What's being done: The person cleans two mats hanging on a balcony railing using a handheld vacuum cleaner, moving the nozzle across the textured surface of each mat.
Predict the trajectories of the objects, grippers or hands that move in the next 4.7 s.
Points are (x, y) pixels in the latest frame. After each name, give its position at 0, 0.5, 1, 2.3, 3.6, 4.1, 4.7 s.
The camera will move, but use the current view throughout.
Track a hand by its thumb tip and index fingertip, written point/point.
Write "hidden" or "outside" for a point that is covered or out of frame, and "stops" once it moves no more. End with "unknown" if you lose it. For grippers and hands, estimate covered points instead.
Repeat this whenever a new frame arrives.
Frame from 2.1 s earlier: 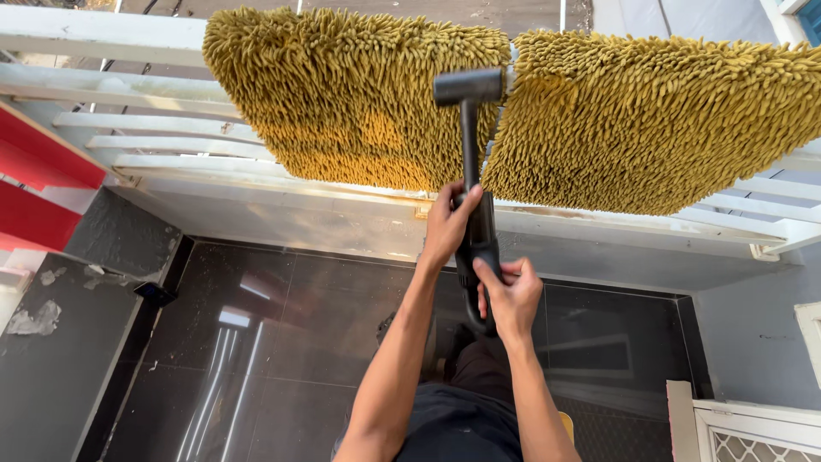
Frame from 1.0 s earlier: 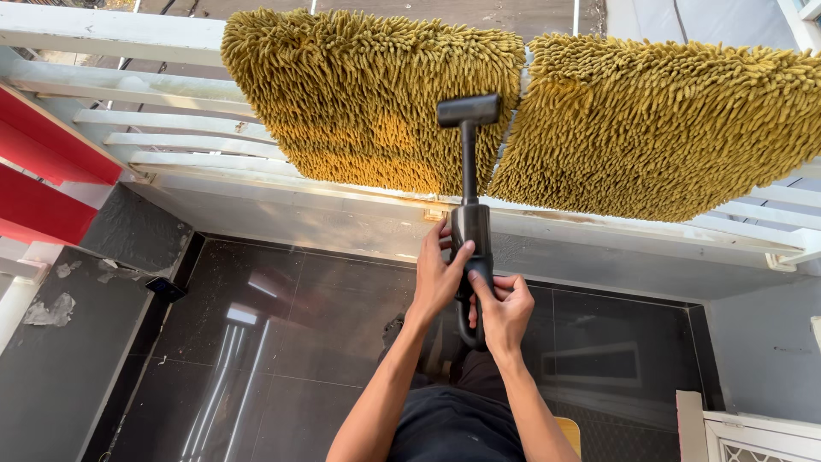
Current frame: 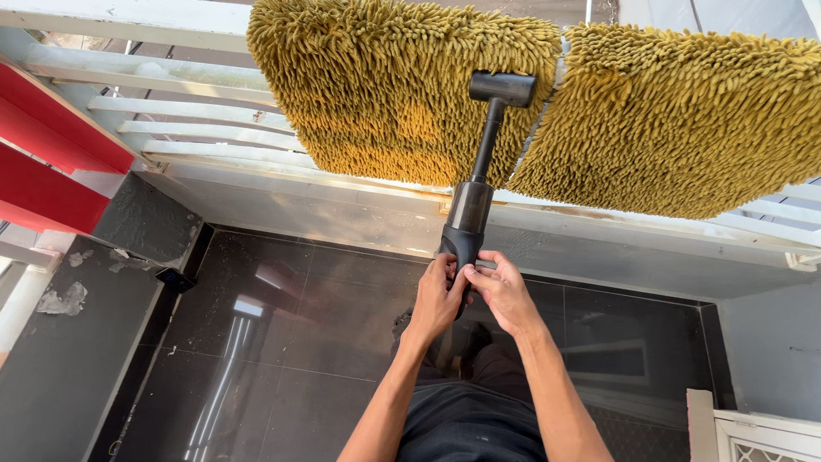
black handheld vacuum cleaner: (471, 205) (455, 206) (463, 175) (439, 188) (419, 200) (414, 189) (411, 182)
left hand: (468, 268)/(459, 262) (449, 266)/(437, 260) (455, 228)/(442, 250) (432, 237)/(426, 258) (418, 246)/(416, 266) (413, 235)/(413, 258) (410, 233)/(409, 257)
right hand: (470, 268)/(470, 254) (469, 164)/(470, 167) (499, 107)/(481, 109) (466, 121)/(456, 138) (428, 136)/(426, 154) (421, 123)/(419, 140) (418, 111)/(418, 133)

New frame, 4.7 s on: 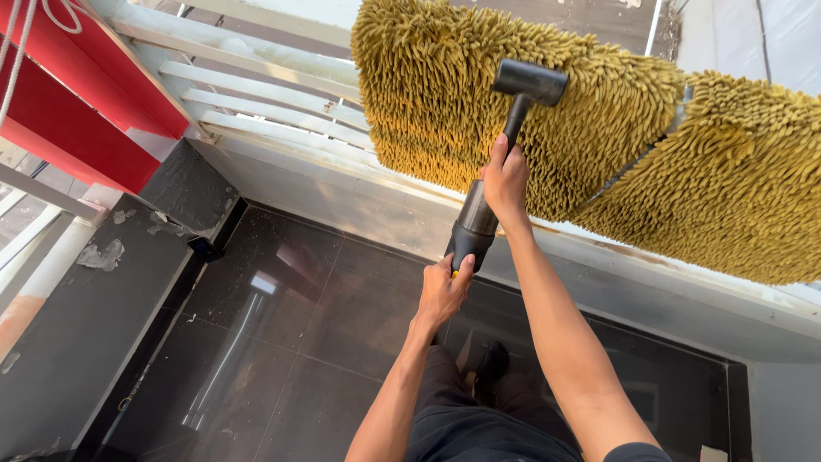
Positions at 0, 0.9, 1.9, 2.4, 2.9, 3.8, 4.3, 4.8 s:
black handheld vacuum cleaner: (480, 205) (466, 213) (461, 223) (456, 197) (441, 206) (424, 192) (439, 219) (427, 185)
left hand: (472, 257)/(465, 280) (459, 260)/(457, 283) (454, 268)/(451, 291) (452, 243)/(449, 268) (442, 254)/(442, 276) (427, 241)/(431, 264) (438, 260)/(438, 282) (434, 228)/(439, 250)
right hand: (501, 135)/(493, 156) (474, 151)/(468, 169) (469, 164)/(467, 181) (462, 128)/(460, 147) (452, 147)/(443, 161) (429, 133)/(427, 148) (445, 167)/(443, 182) (424, 121)/(426, 142)

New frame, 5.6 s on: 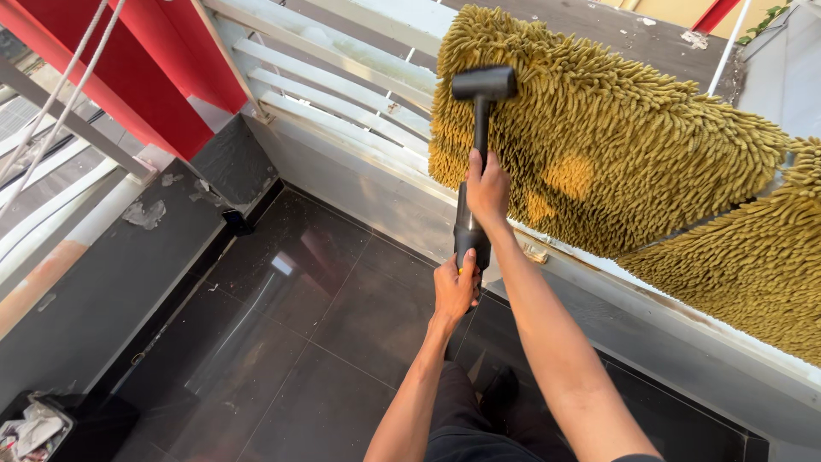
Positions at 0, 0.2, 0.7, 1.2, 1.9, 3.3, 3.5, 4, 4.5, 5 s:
black handheld vacuum cleaner: (471, 205) (470, 230) (465, 194) (479, 231) (470, 210) (486, 233) (496, 238) (506, 258) (514, 256) (548, 264)
left hand: (471, 251)/(474, 274) (468, 272)/(469, 294) (465, 240)/(465, 263) (478, 275)/(480, 297) (474, 255)/(477, 277) (487, 279)/(484, 302) (496, 284)/(491, 308) (504, 307)/(495, 326) (511, 303)/(502, 324) (534, 317)/(517, 332)
right hand: (474, 152)/(473, 166) (477, 181)/(476, 196) (468, 137)/(465, 154) (480, 185)/(479, 199) (464, 160)/(467, 179) (492, 179)/(491, 198) (505, 187)/(500, 200) (529, 209)/(517, 218) (540, 211)/(523, 215) (584, 221)/(562, 226)

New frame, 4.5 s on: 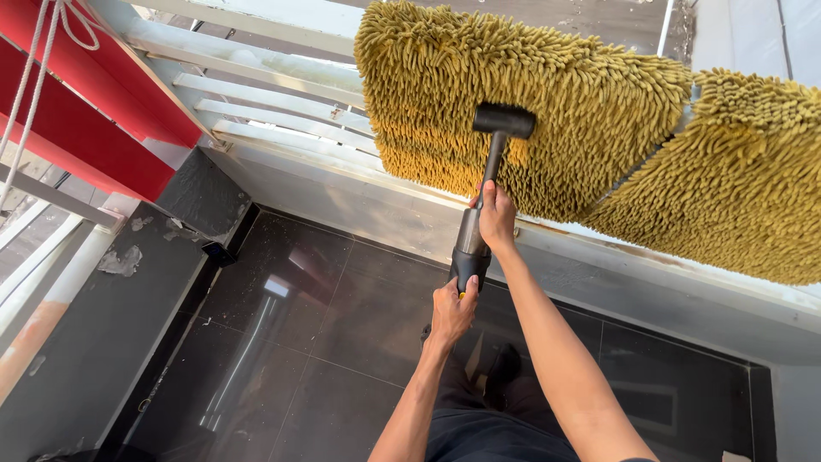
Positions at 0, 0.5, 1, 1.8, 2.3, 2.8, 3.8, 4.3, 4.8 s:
black handheld vacuum cleaner: (473, 230) (504, 231) (500, 252) (531, 249) (558, 224) (537, 252) (541, 244) (537, 243) (553, 217)
left hand: (476, 275)/(473, 297) (499, 283)/(488, 301) (501, 296)/(491, 316) (527, 295)/(516, 314) (551, 279)/(534, 298) (527, 299)/(515, 317) (529, 292)/(518, 306) (530, 290)/(519, 309) (542, 269)/(526, 290)
right hand: (490, 181)/(478, 189) (528, 182)/(512, 191) (520, 206)/(510, 215) (560, 200)/(545, 214) (595, 171)/(574, 180) (565, 205)/(550, 214) (576, 197)/(557, 205) (566, 193)/(549, 202) (588, 159)/(565, 171)

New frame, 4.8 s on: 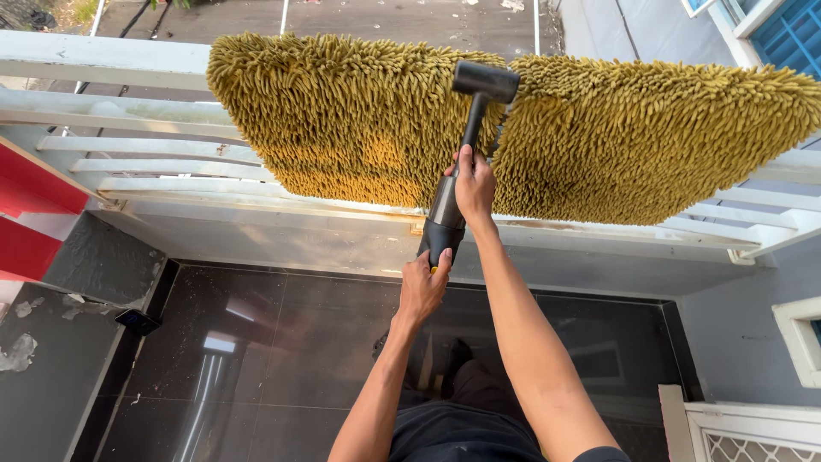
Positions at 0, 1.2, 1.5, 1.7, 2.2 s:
black handheld vacuum cleaner: (449, 203) (431, 248) (424, 250) (420, 226) (421, 255)
left hand: (449, 251)/(441, 274) (435, 290)/(432, 311) (426, 291)/(422, 312) (421, 272)/(417, 295) (420, 295)/(416, 315)
right hand: (466, 146)/(453, 161) (439, 203)/(432, 216) (433, 202)/(427, 213) (428, 174)/(422, 187) (427, 208)/(425, 221)

